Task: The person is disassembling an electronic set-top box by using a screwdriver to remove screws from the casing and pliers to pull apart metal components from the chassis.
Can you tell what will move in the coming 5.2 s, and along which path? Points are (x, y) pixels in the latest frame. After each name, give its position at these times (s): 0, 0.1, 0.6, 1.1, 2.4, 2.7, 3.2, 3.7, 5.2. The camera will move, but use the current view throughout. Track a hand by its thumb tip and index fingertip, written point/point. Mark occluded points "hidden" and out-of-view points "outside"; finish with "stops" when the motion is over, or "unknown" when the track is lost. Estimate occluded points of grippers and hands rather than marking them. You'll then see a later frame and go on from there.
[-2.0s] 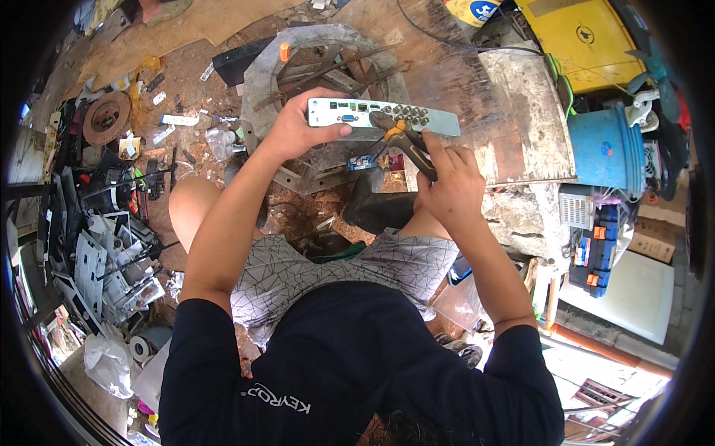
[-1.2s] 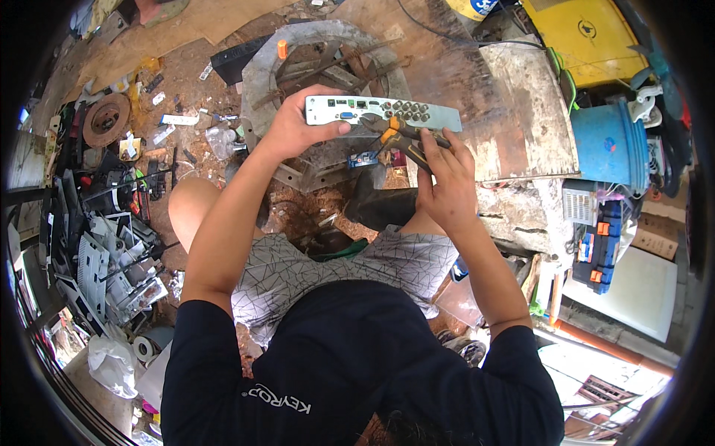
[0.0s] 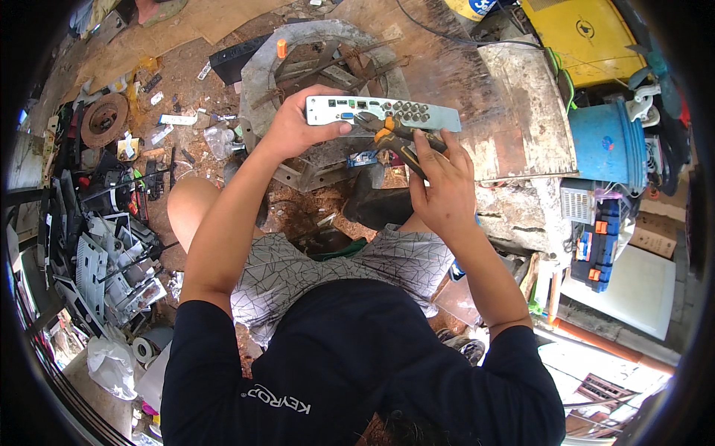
grey metal set-top box chassis: (382, 117) (383, 117) (382, 117) (377, 119) (378, 119) (361, 110) (369, 107) (360, 104) (378, 123)
yellow and black pliers: (398, 136) (398, 136) (395, 137) (403, 127) (452, 161) (430, 192) (410, 199) (391, 201) (377, 223)
left hand: (349, 127)/(345, 101) (349, 127)/(345, 102) (348, 128)/(344, 103) (349, 133)/(346, 106) (344, 135)/(345, 102) (340, 125)/(327, 108) (351, 144)/(335, 122) (342, 145)/(334, 115) (374, 182)/(362, 157)
right hand: (418, 173)/(418, 129) (417, 174)/(420, 128) (397, 166)/(427, 122) (417, 149)/(423, 106) (458, 191)/(447, 158) (421, 228)/(433, 187) (401, 233)/(411, 194) (394, 222)/(394, 200) (386, 239)/(367, 216)

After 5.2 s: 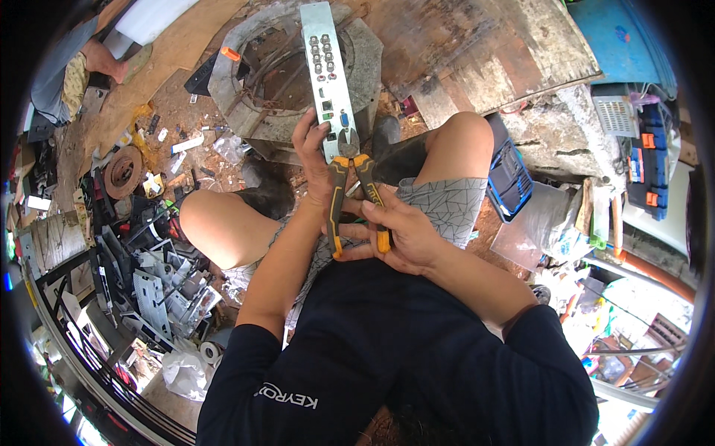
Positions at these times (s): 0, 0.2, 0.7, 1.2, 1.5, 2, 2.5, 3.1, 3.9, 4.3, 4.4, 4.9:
grey metal set-top box chassis: (328, 83) (328, 82) (327, 83) (332, 84) (335, 83) (333, 76) (308, 77) (289, 82) (282, 95) (284, 103) stops
yellow and black pliers: (354, 187) (352, 187) (350, 187) (366, 187) (403, 146) (433, 94) (359, 36) hidden hidden hidden hidden hidden
left hand: (350, 143)/(323, 123) (351, 149)/(323, 123) (352, 145)/(322, 122) (346, 143)/(319, 122) (333, 144)/(324, 121) (309, 132)/(294, 110) (302, 142)/(275, 113) (281, 138)/(246, 102) (294, 127)/(260, 96) stops
right hand: (364, 203)/(346, 182) (361, 201)/(344, 182) (360, 200)/(340, 180) (382, 184)/(355, 182) (418, 137)/(394, 145) (426, 85)/(417, 84) (358, 51)/(369, 34) (311, 103)/(300, 87) (290, 103)/(283, 101) (293, 106)/(284, 101) (291, 104)/(281, 100) (300, 104)/(281, 102)

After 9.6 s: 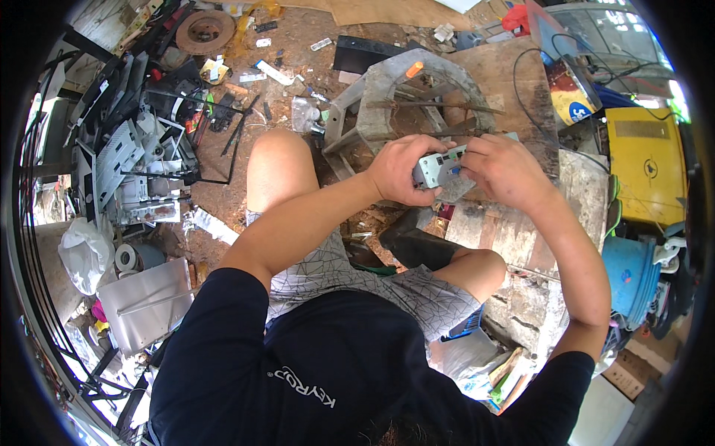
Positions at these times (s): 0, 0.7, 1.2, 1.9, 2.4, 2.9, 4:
grey metal set-top box chassis: (458, 165) (457, 163) (458, 164) (455, 164) (457, 164) (462, 165) (394, 182)
left hand: (432, 185)/(439, 149) (428, 184)/(437, 149) (429, 183)/(438, 149) (428, 182)/(436, 148) (433, 187)/(440, 147) (432, 187)/(438, 149) (366, 110)/(375, 120)
right hand: (471, 175)/(471, 168) (471, 174)/(470, 169) (472, 173)/(470, 166) (469, 175)/(469, 165) (473, 171)/(471, 165) (494, 132)/(487, 116) (497, 201)/(506, 196)

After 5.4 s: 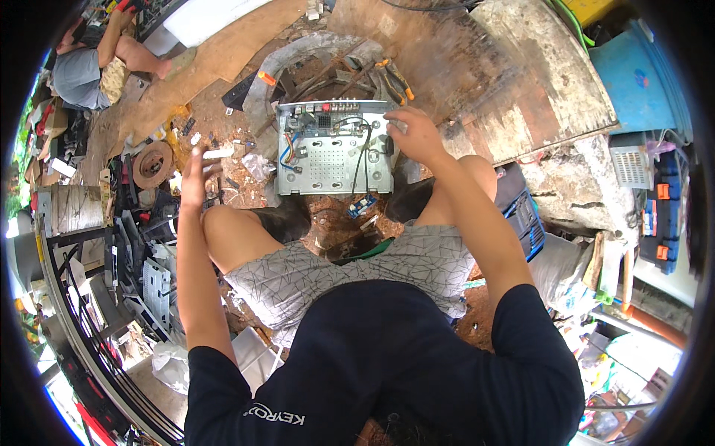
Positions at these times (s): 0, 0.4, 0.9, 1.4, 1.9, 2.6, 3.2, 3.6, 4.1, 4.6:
left hand: (200, 150)/(210, 149) (358, 137)/(354, 133) (352, 137)/(353, 126) (352, 147)/(353, 131) (365, 154)/(357, 145) (361, 152)/(353, 146) (363, 144)/(359, 142) (364, 143)/(361, 140) (353, 149)/(350, 143) (362, 156)/(359, 148)
right hand: (390, 124)/(389, 113) (378, 121)/(379, 111) (378, 125)/(377, 112) (375, 134)/(373, 116) (378, 139)/(382, 121) (381, 138)/(379, 121) (378, 135)/(383, 121) (380, 137)/(383, 127) (379, 137)/(383, 125) (382, 131)/(390, 110)

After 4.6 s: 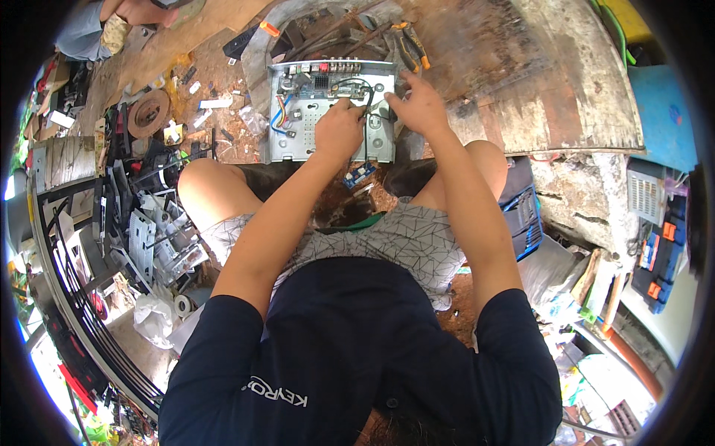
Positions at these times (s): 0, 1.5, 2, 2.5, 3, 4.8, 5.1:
orange-handled screwdriver: (271, 30) (272, 1) (381, 170) (389, 154) (379, 145) (381, 136) (387, 142)
left hand: (364, 120)/(362, 111) (345, 147)/(352, 116) (337, 156)/(346, 113) (337, 159)/(344, 111) (333, 159)/(345, 113) (337, 160)/(348, 114) (346, 163)/(343, 114)
right hand: (390, 97)/(402, 76) (284, 4)/outside (386, 184)/(391, 168) (394, 171)/(399, 154) (382, 162)/(389, 146) (382, 148)/(386, 129) (392, 158)/(396, 133)

